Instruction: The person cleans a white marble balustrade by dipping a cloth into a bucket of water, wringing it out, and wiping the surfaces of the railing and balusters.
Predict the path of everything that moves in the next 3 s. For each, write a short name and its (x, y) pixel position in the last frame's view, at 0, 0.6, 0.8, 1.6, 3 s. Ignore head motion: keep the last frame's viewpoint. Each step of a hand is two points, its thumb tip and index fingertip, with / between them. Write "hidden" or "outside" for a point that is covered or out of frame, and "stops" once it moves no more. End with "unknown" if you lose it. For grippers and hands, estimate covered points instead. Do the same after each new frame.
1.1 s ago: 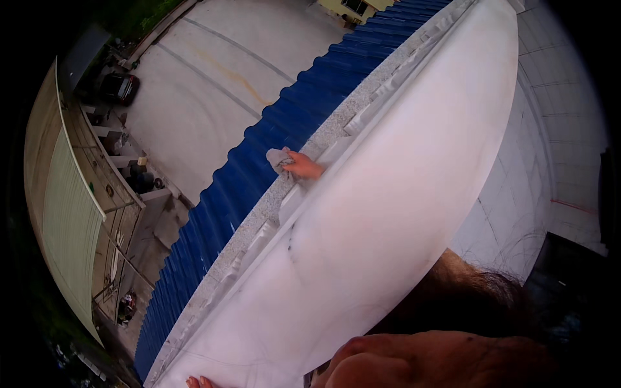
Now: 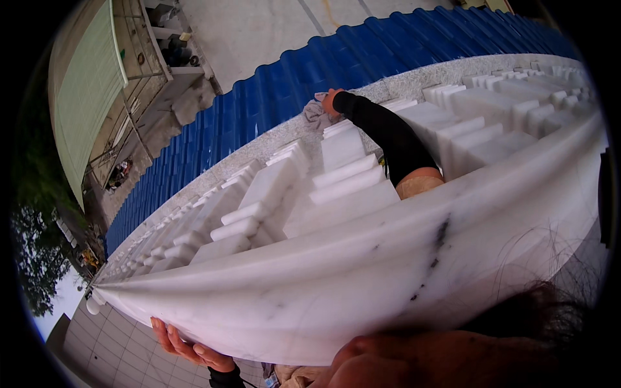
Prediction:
gray cleaning cloth: (316, 112) (325, 115) (320, 111) (334, 109) (401, 190)
left hand: (197, 346)/(167, 321) (196, 344)/(167, 319) (196, 348)/(167, 321) (197, 348)/(167, 321) (249, 359)/(220, 378)
right hand: (334, 111)/(327, 106) (334, 110)/(324, 106) (334, 116)/(322, 113) (344, 105)/(338, 101) (395, 202)/(405, 186)

